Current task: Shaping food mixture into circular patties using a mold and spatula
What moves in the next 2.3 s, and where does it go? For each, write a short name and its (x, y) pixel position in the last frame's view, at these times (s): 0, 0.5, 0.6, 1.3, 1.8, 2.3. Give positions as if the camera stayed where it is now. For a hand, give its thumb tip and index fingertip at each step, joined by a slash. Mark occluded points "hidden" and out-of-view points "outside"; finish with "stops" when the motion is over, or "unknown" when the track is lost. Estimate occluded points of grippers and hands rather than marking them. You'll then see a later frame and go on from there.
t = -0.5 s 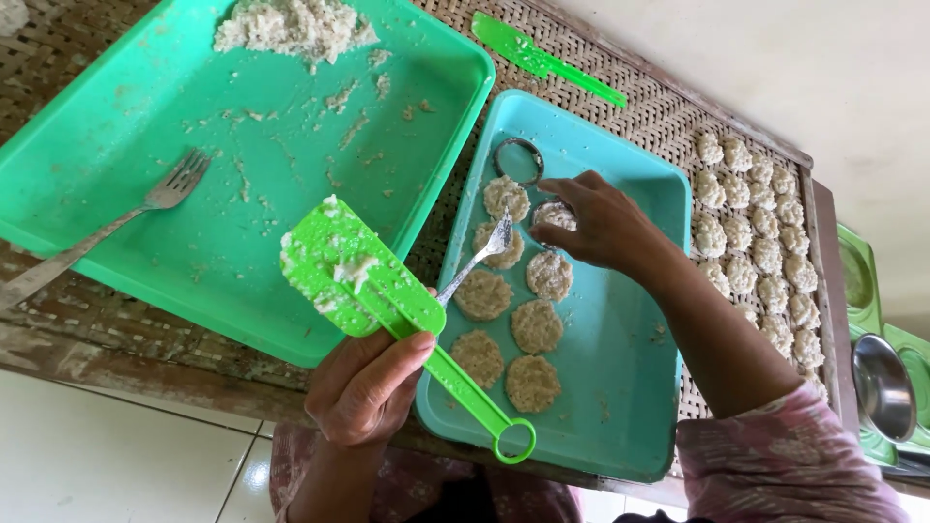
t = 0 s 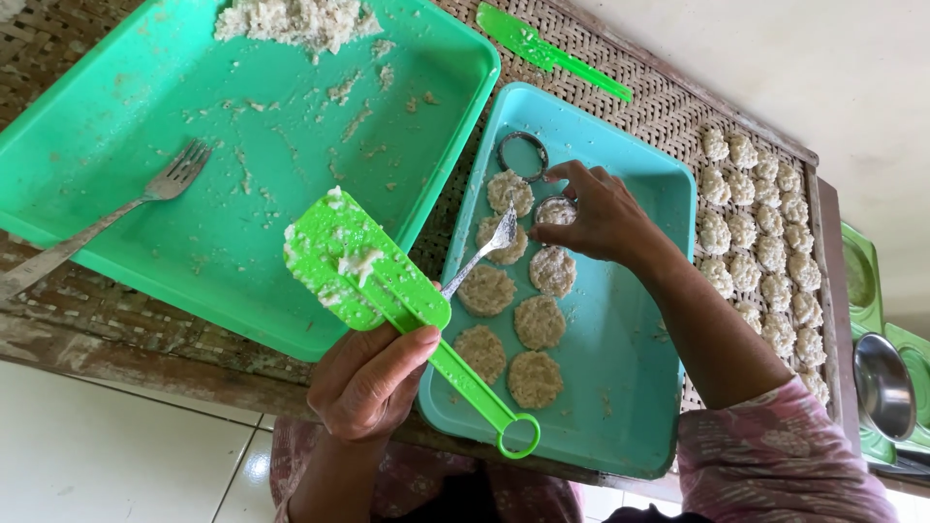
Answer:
green spatula with ring-ended handle: (400, 308) (402, 305) (403, 304) (404, 302) (406, 270) (397, 102)
small metal fork: (477, 257) (478, 258) (479, 257) (479, 256) (451, 224) (372, 237)
metal ring mold: (557, 218) (564, 219) (583, 208) (574, 174) (547, 168) hidden
left hand: (441, 332)/(433, 338) (441, 335)/(433, 335) (441, 334)/(432, 334) (444, 329)/(437, 334) (434, 280)/(422, 278) (395, 258)/(314, 229)
right hand: (532, 239)/(548, 174) (573, 200)/(566, 189) (582, 194)/(575, 179) (602, 171)/(601, 151) (545, 298)/(527, 266) (491, 201)/(455, 139)

